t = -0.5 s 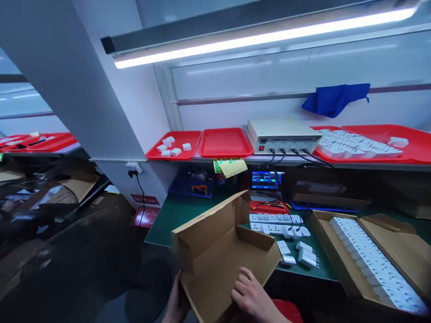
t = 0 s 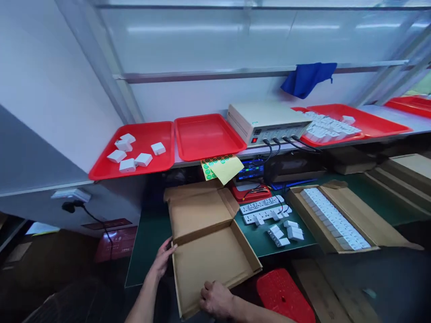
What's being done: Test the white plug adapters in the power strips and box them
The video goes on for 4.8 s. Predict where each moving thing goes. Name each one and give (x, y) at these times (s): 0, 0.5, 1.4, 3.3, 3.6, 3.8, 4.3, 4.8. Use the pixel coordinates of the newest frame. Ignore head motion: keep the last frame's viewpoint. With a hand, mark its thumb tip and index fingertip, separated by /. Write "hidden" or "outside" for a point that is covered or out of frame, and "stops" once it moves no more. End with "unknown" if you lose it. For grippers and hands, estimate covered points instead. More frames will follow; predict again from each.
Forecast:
open cardboard box: (205, 247) (199, 246) (205, 218) (205, 218) (205, 218) (209, 217) (218, 223) (224, 224)
left hand: (177, 245)/(175, 237) (179, 242)/(175, 238) (214, 254)/(207, 241) unknown
right hand: (205, 310)/(206, 311) (231, 291)/(231, 292) (257, 272)/(250, 264) unknown

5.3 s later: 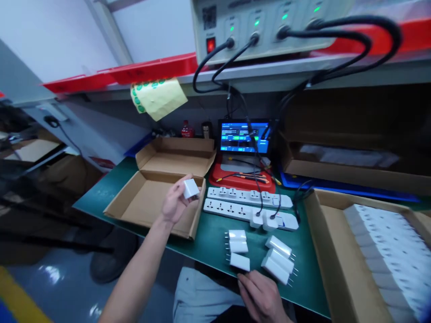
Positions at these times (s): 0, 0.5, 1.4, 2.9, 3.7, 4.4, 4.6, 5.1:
white plug adapter: (191, 188) (182, 222) hidden (187, 229) stops
white plug adapter: (240, 262) (240, 262) (237, 259) (199, 207) (218, 208) (218, 212) stops
white plug adapter: (238, 247) (238, 247) (238, 247) (235, 213) (231, 212) (229, 214) stops
left hand: (188, 186)/(192, 178) (184, 220)/(186, 220) (191, 241)/(200, 226) (199, 209)/(201, 198) (215, 214)/(227, 203) (250, 217)/(256, 204) (257, 217)/(261, 218) (255, 214)/(257, 217)
right hand: (242, 289)/(234, 283) (242, 285)/(235, 281) (241, 269)/(238, 262) (238, 216)/(238, 205) (233, 223)/(238, 205) (269, 216)/(270, 220) (269, 217)/(268, 220) (272, 217)/(272, 221)

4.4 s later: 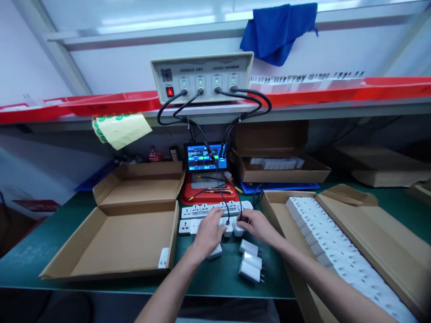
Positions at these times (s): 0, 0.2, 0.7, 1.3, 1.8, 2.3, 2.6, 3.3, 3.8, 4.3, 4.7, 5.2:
white plug adapter: (228, 230) (228, 230) (228, 230) hidden hidden hidden hidden hidden (220, 217) (219, 255) (181, 252) (159, 258)
white plug adapter: (238, 229) (238, 229) (238, 229) hidden hidden hidden hidden hidden (228, 233) (226, 243) (190, 258) (153, 259)
black test cable: (226, 205) (225, 205) (224, 207) (191, 206) (192, 205) (196, 203) (198, 203) (195, 204) (195, 208) stops
black test cable: (240, 205) (241, 206) (244, 205) (215, 205) (210, 205) (211, 203) (210, 203) (209, 207) stops
left hand: (223, 228)/(226, 215) (229, 227)/(232, 226) (227, 223)/(229, 227) (194, 221)/(193, 230) (194, 222)/(193, 229) (195, 223)/(194, 231) (195, 226)/(193, 232) (192, 225)/(193, 229) (212, 252)/(209, 226) (212, 249)/(216, 242) (182, 261)/(179, 236) (162, 252)/(160, 250)
right hand: (238, 223)/(240, 226) (238, 224)/(239, 227) (241, 223)/(242, 227) (211, 224)/(210, 227) (209, 225)/(208, 228) (208, 227)/(208, 230) (207, 226)/(208, 229) (234, 235)/(219, 226) (224, 225)/(218, 216) (229, 257)/(229, 243) (230, 278)/(224, 253) (258, 265)/(250, 254)

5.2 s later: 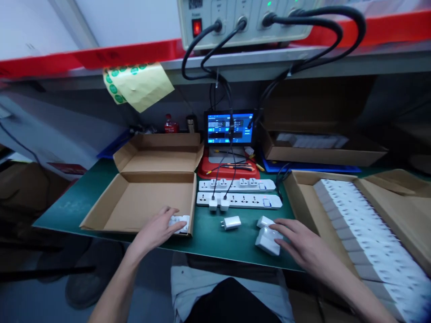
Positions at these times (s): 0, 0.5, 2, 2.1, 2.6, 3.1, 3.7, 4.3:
white plug adapter: (232, 223) hidden (248, 199) (248, 200) stops
white plug adapter: (266, 223) (264, 220) (258, 201) (258, 201) (259, 201) stops
black test cable: (216, 182) (216, 182) (216, 182) (216, 182) (215, 178) (215, 179) (221, 174) (246, 178)
black test cable: (231, 184) (231, 184) (231, 184) (231, 184) (231, 184) (231, 179) (273, 182) (267, 182)
left hand: (182, 219)/(179, 216) (235, 227)/(240, 222) (245, 207)/(253, 193) (244, 208)/(252, 193) (230, 204)/(232, 201) (211, 199)/(214, 201) (222, 193)/(223, 198) (247, 195)/(247, 200)
right hand: (277, 239)/(268, 229) (265, 223)/(261, 219) (258, 211)/(252, 198) (259, 211)/(253, 197) (254, 207)/(248, 191) (223, 200)/(225, 201) (263, 197)/(264, 201) (260, 199)/(261, 203)

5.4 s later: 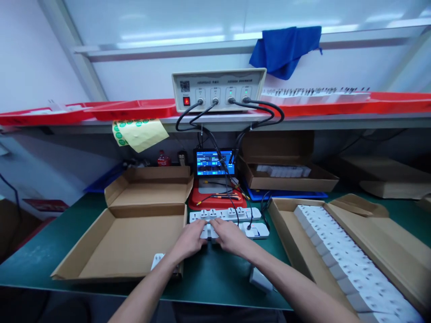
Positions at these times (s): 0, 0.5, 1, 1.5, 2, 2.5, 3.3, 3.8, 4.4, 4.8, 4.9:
white plug adapter: (204, 232) (206, 242) (149, 255) (148, 264) stops
white plug adapter: (213, 232) (216, 244) (141, 255) (139, 265) stops
white plug adapter: (263, 275) (263, 275) (263, 275) (248, 270) (255, 259) (224, 244) (214, 234) stops
white plug adapter: (261, 283) (261, 283) (261, 283) (245, 277) (220, 246) (196, 233) (206, 234) stops
black test cable: (236, 211) (236, 211) (236, 211) (236, 211) (236, 211) (236, 211) (236, 211) (236, 211) (236, 212) (200, 211) (200, 210)
black test cable: (251, 212) (251, 212) (251, 212) (251, 212) (251, 212) (251, 212) (251, 212) (252, 213) (248, 210) (224, 210) (222, 210)
left hand: (203, 243)/(208, 230) (209, 244)/(209, 228) (144, 253)/(145, 251) (222, 271)/(223, 258) (219, 246)/(219, 239) (195, 243)/(199, 226) (204, 243)/(211, 230) (233, 240)/(236, 224) (237, 228)/(239, 231) (203, 225)/(202, 232) (203, 226)/(202, 234)
right hand: (219, 241)/(210, 228) (221, 255)/(206, 244) (268, 288)/(255, 261) (247, 285)/(240, 264) (258, 259)/(253, 248) (224, 247)/(223, 244) (220, 243)/(211, 233) (252, 230)/(254, 233) (242, 223)/(243, 226) (219, 230)/(218, 234) (217, 230)/(216, 234)

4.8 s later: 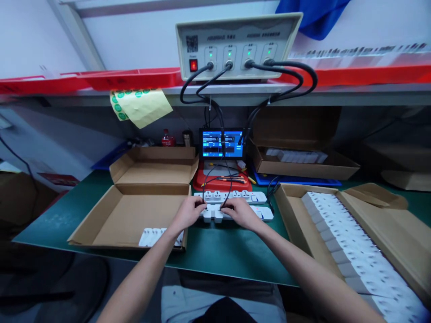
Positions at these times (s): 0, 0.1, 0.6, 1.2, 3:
left hand: (206, 205)/(205, 211) (206, 206)/(205, 213) (207, 206)/(207, 212) (206, 209)/(206, 215) (218, 242)/(223, 232)
right hand: (222, 211)/(220, 214) (220, 210)/(219, 214) (220, 212)/(221, 215) (245, 222)/(233, 213) (382, 273)/(376, 262)

